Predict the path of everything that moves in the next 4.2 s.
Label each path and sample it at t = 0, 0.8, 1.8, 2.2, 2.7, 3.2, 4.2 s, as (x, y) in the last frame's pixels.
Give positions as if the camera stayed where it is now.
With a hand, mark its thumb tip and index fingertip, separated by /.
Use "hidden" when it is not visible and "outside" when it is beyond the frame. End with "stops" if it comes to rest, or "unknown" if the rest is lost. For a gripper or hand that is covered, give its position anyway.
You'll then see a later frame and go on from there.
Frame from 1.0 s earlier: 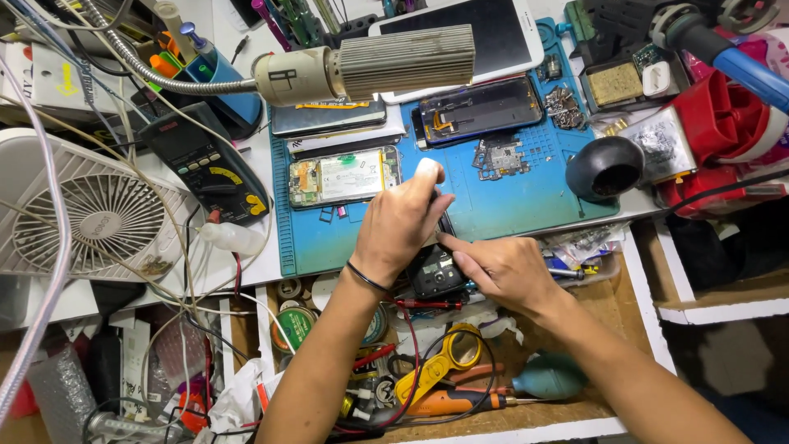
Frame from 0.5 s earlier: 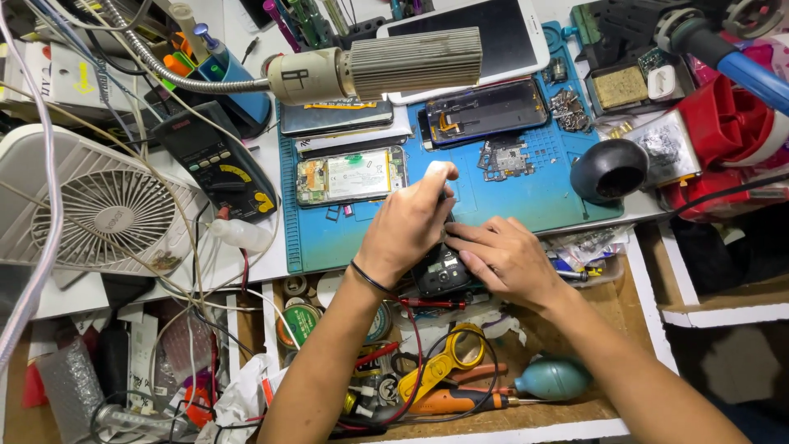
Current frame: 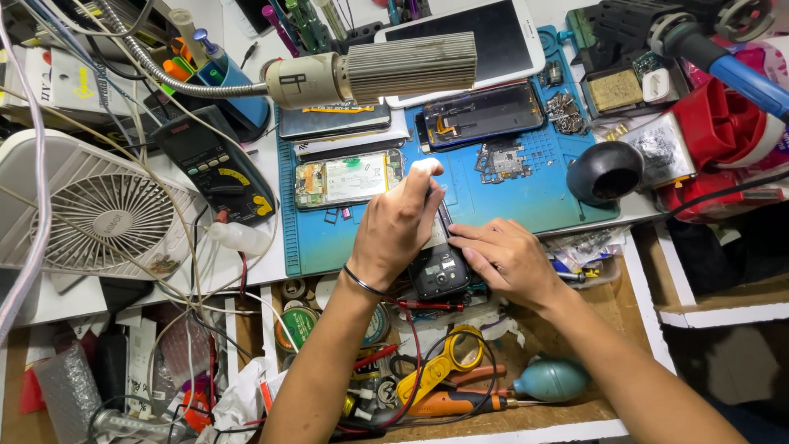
small precision screwdriver: (441, 212) (459, 219) (428, 203) (430, 206) hidden hidden hidden
left hand: (438, 192)/(441, 171) (442, 209)/(442, 215) (432, 191)/(425, 185) (440, 192)/(431, 186) (457, 210)/(473, 187) (453, 212)/(453, 195) (451, 202)/(438, 188)
right hand: (465, 249)/(451, 242) (464, 249)/(452, 246) (465, 253)/(448, 246) (464, 254)/(447, 247) (461, 249)/(458, 252) (461, 209)/(480, 246) (469, 220)/(455, 223)

